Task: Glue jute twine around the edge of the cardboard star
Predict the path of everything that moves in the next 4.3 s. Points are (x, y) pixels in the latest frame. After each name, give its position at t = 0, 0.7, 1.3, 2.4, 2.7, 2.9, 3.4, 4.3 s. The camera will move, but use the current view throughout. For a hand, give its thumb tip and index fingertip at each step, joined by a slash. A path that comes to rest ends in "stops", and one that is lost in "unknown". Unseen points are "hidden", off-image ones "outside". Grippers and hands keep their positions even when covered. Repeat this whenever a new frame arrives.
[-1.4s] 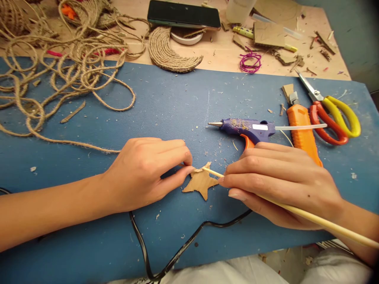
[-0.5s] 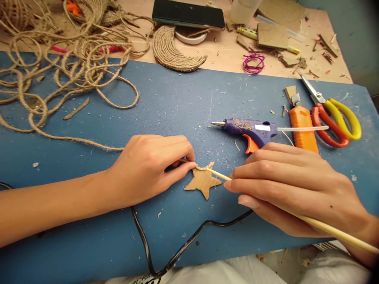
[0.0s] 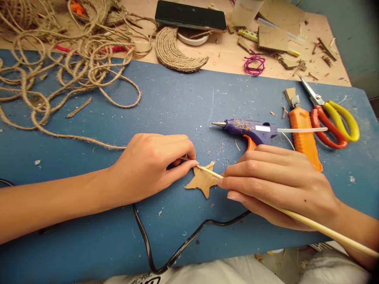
left hand: (189, 158)/(189, 163) (188, 159)/(188, 164) (189, 158)/(188, 163) (199, 178)/(197, 162) stops
right hand: (227, 190)/(221, 183) (224, 191)/(220, 181) (224, 190)/(218, 181) (232, 186)/(227, 184) (233, 186)/(227, 183) (233, 186)/(227, 185) (232, 188)/(226, 189) (239, 180)/(235, 183)

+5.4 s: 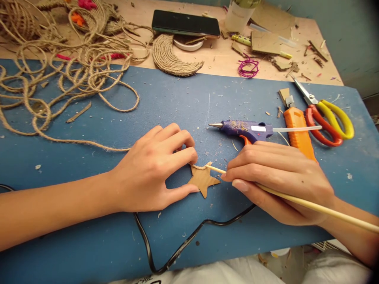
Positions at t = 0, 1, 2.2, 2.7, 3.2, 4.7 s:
long wooden stick: (293, 199) (300, 175) (274, 61) stops
blue hot glue gun: (248, 131) (248, 131) (283, 90) outside hidden (237, 112)
jute twine: (115, 150) (108, 158) (120, 183) stops
left hand: (197, 179)/(190, 166) (197, 175)/(180, 163) (192, 219)/(183, 210) outside (153, 5)/(136, 33) (223, 110)/(210, 117)
right hand: (233, 179)/(226, 181) (258, 153)/(259, 140) (279, 134)/(290, 119) (357, 123)/outside unknown

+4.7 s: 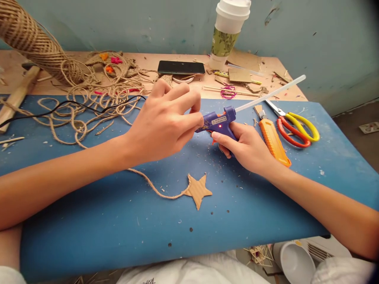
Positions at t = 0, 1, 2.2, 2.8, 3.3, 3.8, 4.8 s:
left hand: (200, 121)/(196, 126) (203, 125)/(198, 130) (198, 134)/(201, 134) (198, 133)/(198, 133) (196, 133)/(196, 133) (196, 136)/(194, 134) (197, 136)/(196, 131)

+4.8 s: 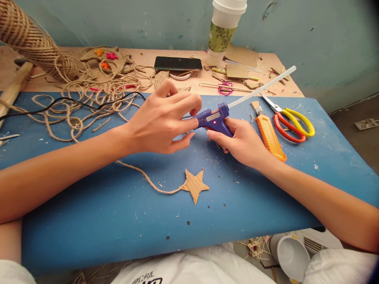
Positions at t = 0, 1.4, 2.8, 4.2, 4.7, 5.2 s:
left hand: (193, 131)/(192, 127) (191, 129)/(180, 128) (191, 130)/(192, 126) (206, 134)/(206, 118) (209, 130)/(203, 131) (208, 133)/(209, 121)
right hand: (205, 131)/(216, 138) (206, 130)/(216, 137) (207, 130)/(215, 137) (216, 127)/(222, 127) (223, 123)/(227, 129) (223, 124)/(228, 131)

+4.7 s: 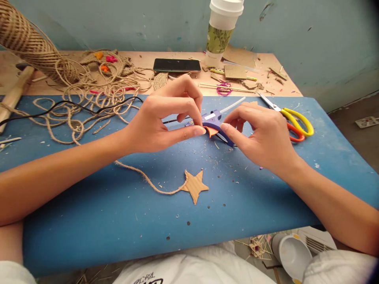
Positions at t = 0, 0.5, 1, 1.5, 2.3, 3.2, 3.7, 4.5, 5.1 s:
left hand: (207, 131)/(201, 132) (206, 134)/(207, 123) (203, 120)/(192, 137) (204, 123)/(185, 130) (204, 115)/(177, 126) (203, 116)/(180, 128) (209, 135)/(194, 129) (211, 136)/(204, 139) (203, 124)/(189, 135)

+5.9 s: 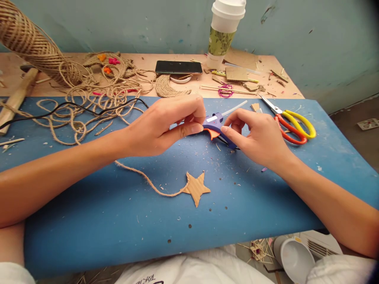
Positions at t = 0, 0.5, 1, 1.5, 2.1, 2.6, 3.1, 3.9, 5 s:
left hand: (201, 127)/(195, 133) (204, 131)/(182, 137) (199, 121)/(167, 123) (213, 105)/(169, 113) (215, 128)/(173, 120) (212, 142)/(197, 136) (210, 110)/(184, 121) (200, 88)/(157, 116) (215, 142)/(219, 149)
right hand: (222, 129)/(228, 130) (222, 129)/(228, 130) (220, 129)/(227, 130) (221, 130)/(226, 130) (225, 126)/(231, 127) (224, 127)/(230, 130) (223, 127)/(229, 130) (222, 127)/(227, 130) (218, 146)/(220, 149)

